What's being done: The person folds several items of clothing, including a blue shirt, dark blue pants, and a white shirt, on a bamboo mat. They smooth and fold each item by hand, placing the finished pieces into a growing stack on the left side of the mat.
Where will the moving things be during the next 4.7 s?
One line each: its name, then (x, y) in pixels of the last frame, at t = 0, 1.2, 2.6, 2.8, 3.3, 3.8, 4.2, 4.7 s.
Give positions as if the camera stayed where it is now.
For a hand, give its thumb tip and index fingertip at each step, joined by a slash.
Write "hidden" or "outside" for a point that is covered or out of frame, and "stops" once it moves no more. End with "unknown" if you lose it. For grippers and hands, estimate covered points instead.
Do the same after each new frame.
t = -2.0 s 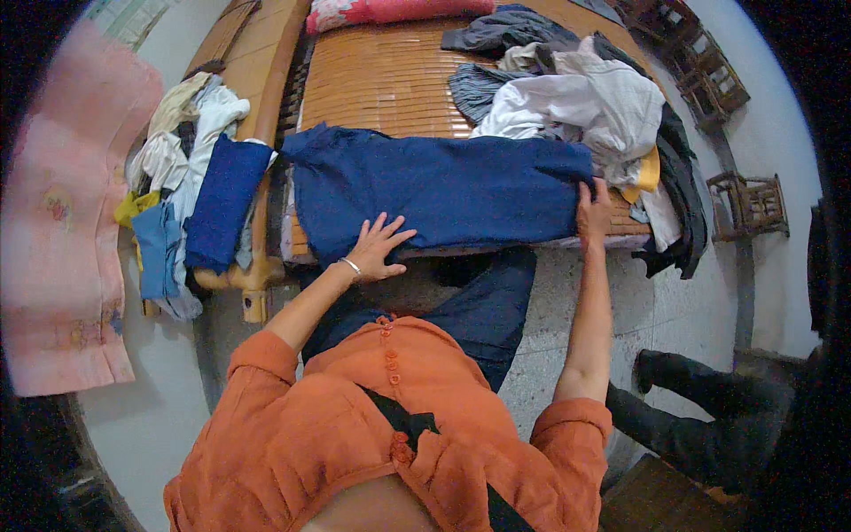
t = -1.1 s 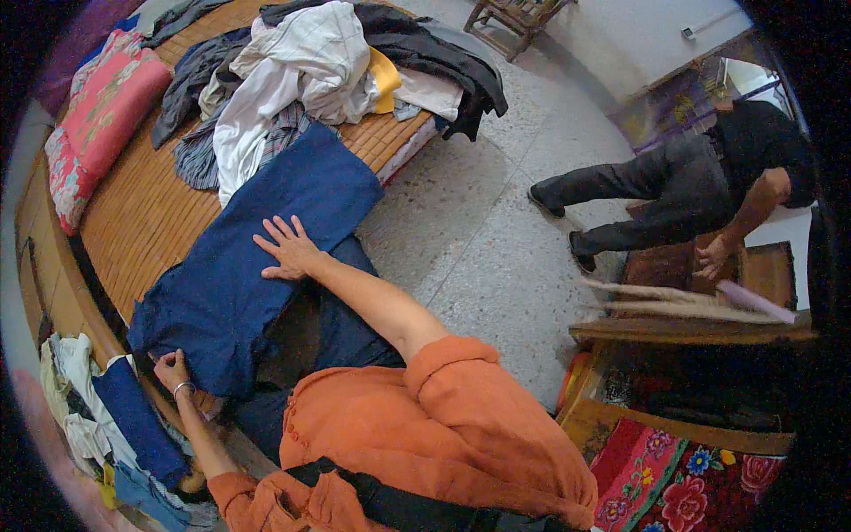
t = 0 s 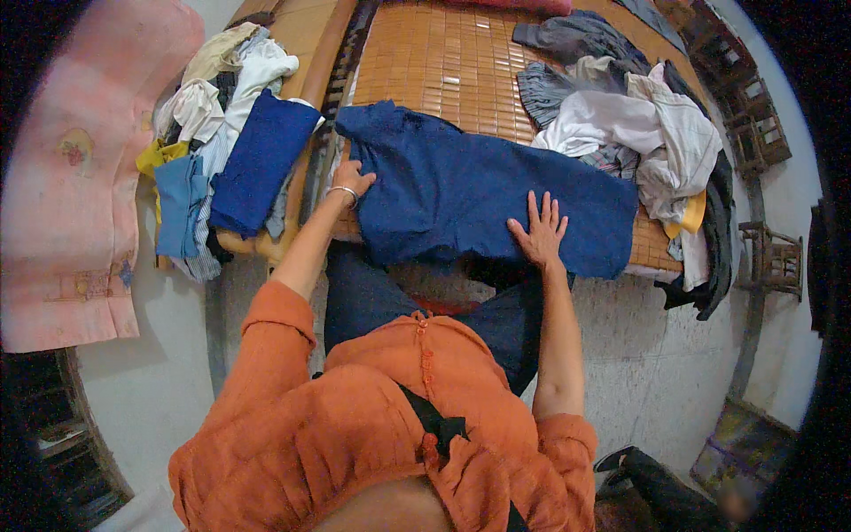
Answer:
dark blue pants: (479, 196) (493, 196) (496, 197) (501, 196) (580, 205) (545, 209) (454, 185) (435, 184)
left hand: (372, 175)/(357, 164) (388, 178)/(410, 171) (364, 165)/(361, 162) (365, 155)/(367, 149) (551, 229)/(557, 174) (479, 197)/(473, 188) (391, 172)/(380, 161) (411, 201)/(411, 172)

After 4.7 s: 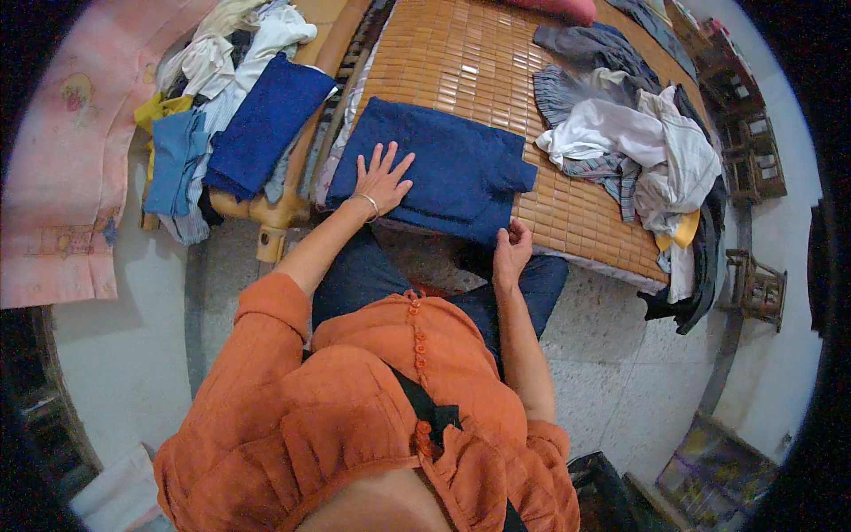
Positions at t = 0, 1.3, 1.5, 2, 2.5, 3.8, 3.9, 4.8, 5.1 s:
dark blue pants: (436, 170) (432, 174) (441, 175) (449, 175) (462, 179) (418, 183) (417, 183) (444, 167) (451, 200)
left hand: (410, 184)/(413, 155) (364, 169)/(367, 153) (415, 195)/(423, 173) unknown
right hand: (503, 230)/(513, 222) (486, 228)/(500, 223) (481, 219)/(488, 219) (490, 223)/(495, 224) (495, 214)/(501, 205) (439, 224)/(447, 207) (447, 224)/(458, 208) (515, 207)/(480, 183) (478, 218)/(474, 207)

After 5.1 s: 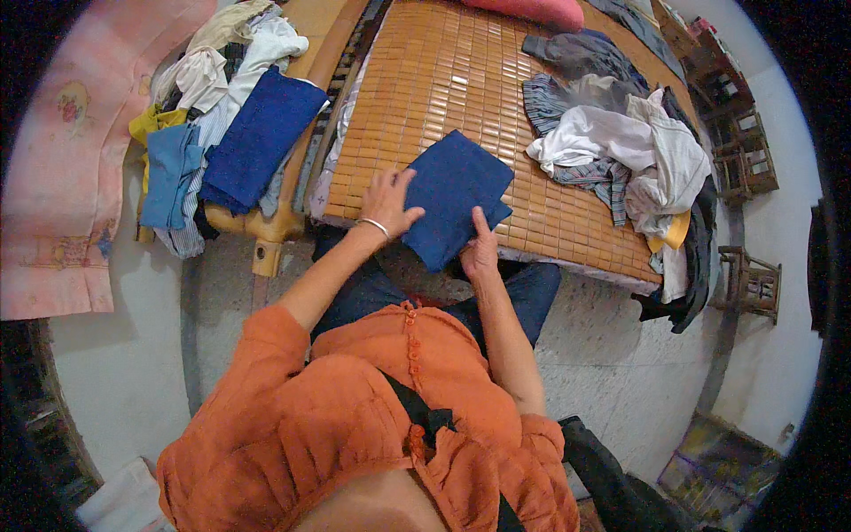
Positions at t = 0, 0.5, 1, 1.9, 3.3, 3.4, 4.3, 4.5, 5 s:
dark blue pants: (452, 196) (448, 203) (453, 233) (116, 138) (160, 178) stops
white sleeveless shirt: (592, 136) (592, 136) (592, 136) (592, 136) (592, 136) (592, 136) (592, 136) (596, 139) (458, 191)
left hand: (422, 215)/(413, 177) (409, 218)/(408, 206) (432, 218)/(443, 221) (121, 147)/(127, 130) (381, 168)/(385, 150) (397, 177)/(401, 157) (417, 203)/(422, 177) (424, 205)/(430, 177) (391, 197)/(411, 190)
right hand: (480, 211)/(474, 201) (458, 229)/(477, 218) (475, 254)/(480, 238) (471, 243)/(460, 238) (478, 239)/(473, 241) (480, 237)/(476, 240) (518, 161)/(530, 152) (525, 160)/(531, 153) (355, 282)/(347, 278)

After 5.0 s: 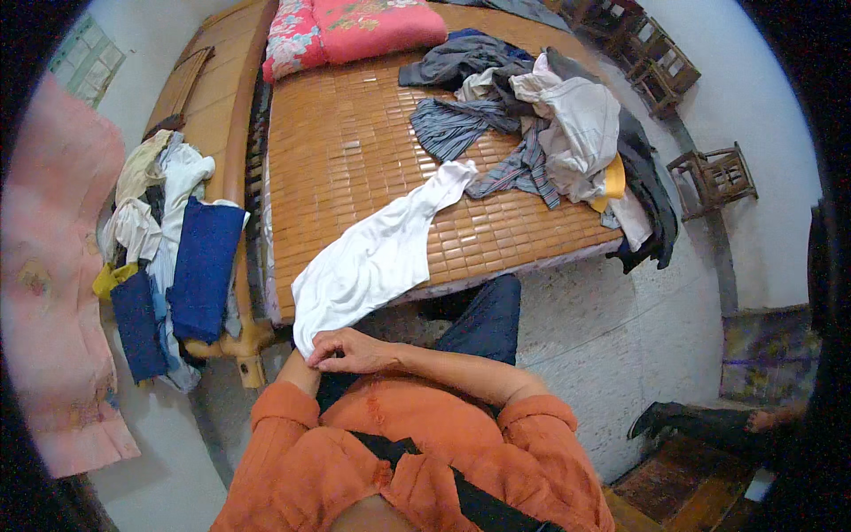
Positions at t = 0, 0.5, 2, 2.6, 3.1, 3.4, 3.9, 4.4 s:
white sleeveless shirt: (372, 259) (365, 272) (403, 284) (368, 273) (373, 187) (346, 111) (379, 222) (377, 223)
left hand: (332, 279)/(348, 265) (318, 286)/(338, 274) (384, 291)/(393, 303) (155, 276)/(162, 242) (186, 127)/(204, 125) (166, 163)/(181, 154) (287, 287)/(296, 291) (292, 290)/(289, 291)
right hand: (323, 368)/(316, 367) (413, 278)/(426, 262) (401, 288)/(407, 288) (650, 254)/(639, 227) (572, 81)/(552, 82) (591, 103)/(572, 97) (510, 259)/(501, 265) (498, 263)/(503, 258)

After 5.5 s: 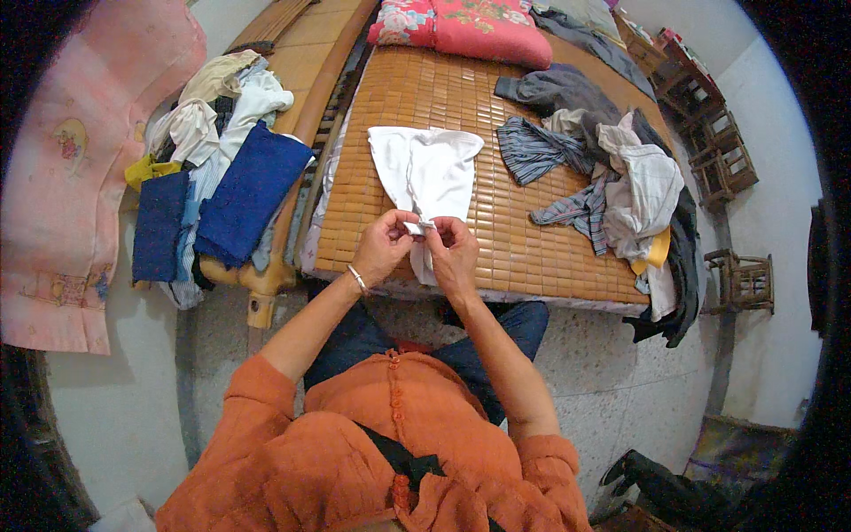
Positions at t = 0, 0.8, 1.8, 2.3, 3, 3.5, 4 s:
white sleeveless shirt: (425, 180) (434, 187) (441, 186) (453, 210) (452, 148) (431, 244) (440, 207)
left hand: (412, 237)/(416, 224) (424, 220)/(433, 211) (429, 127)/(422, 112) (368, 110)/(371, 100) (373, 186)/(375, 173) (367, 297)/(370, 292) (404, 192)/(398, 170)
right hand: (429, 229)/(432, 225) (451, 225)/(450, 221) (504, 237)/(495, 234) (597, 202)/(608, 191) (526, 202)/(528, 189) (475, 318)/(476, 308) (482, 210)/(498, 192)

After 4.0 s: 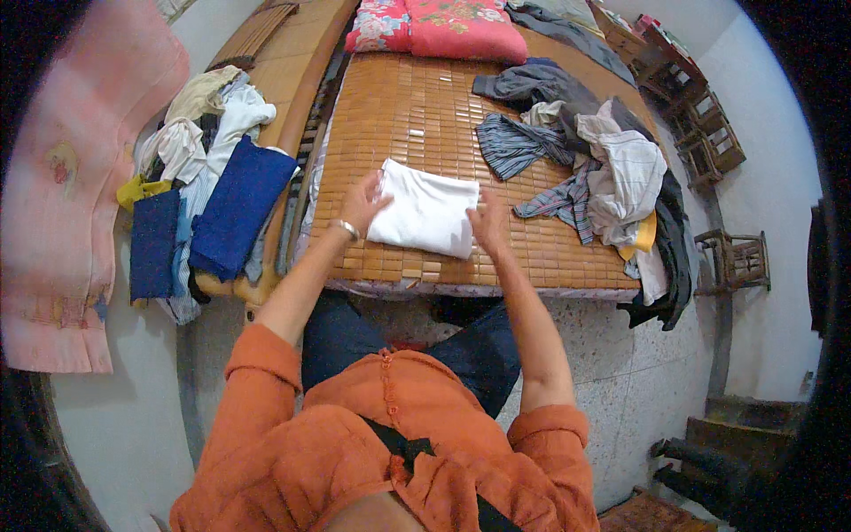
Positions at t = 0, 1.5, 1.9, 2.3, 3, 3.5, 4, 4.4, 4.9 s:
white sleeveless shirt: (425, 209) (375, 249) (204, 242) (102, 260) (130, 254) (146, 251) (147, 255) (147, 250) (144, 278)
left hand: (390, 196)/(383, 176) (380, 258)/(375, 234) (199, 234)/(204, 216) (119, 244)/(115, 238) (132, 227)/(134, 212) (151, 279)/(156, 262) (159, 279)/(157, 285) (161, 280)/(137, 280) (249, 219)/(244, 203)
right hand: (468, 210)/(482, 190) (420, 291)/(411, 295) (435, 295)/(427, 296) (426, 296)/(419, 298) (434, 301)/(427, 304) (425, 301)/(420, 304) (424, 302)/(420, 304) (422, 301)/(418, 304) (443, 296)/(437, 296)

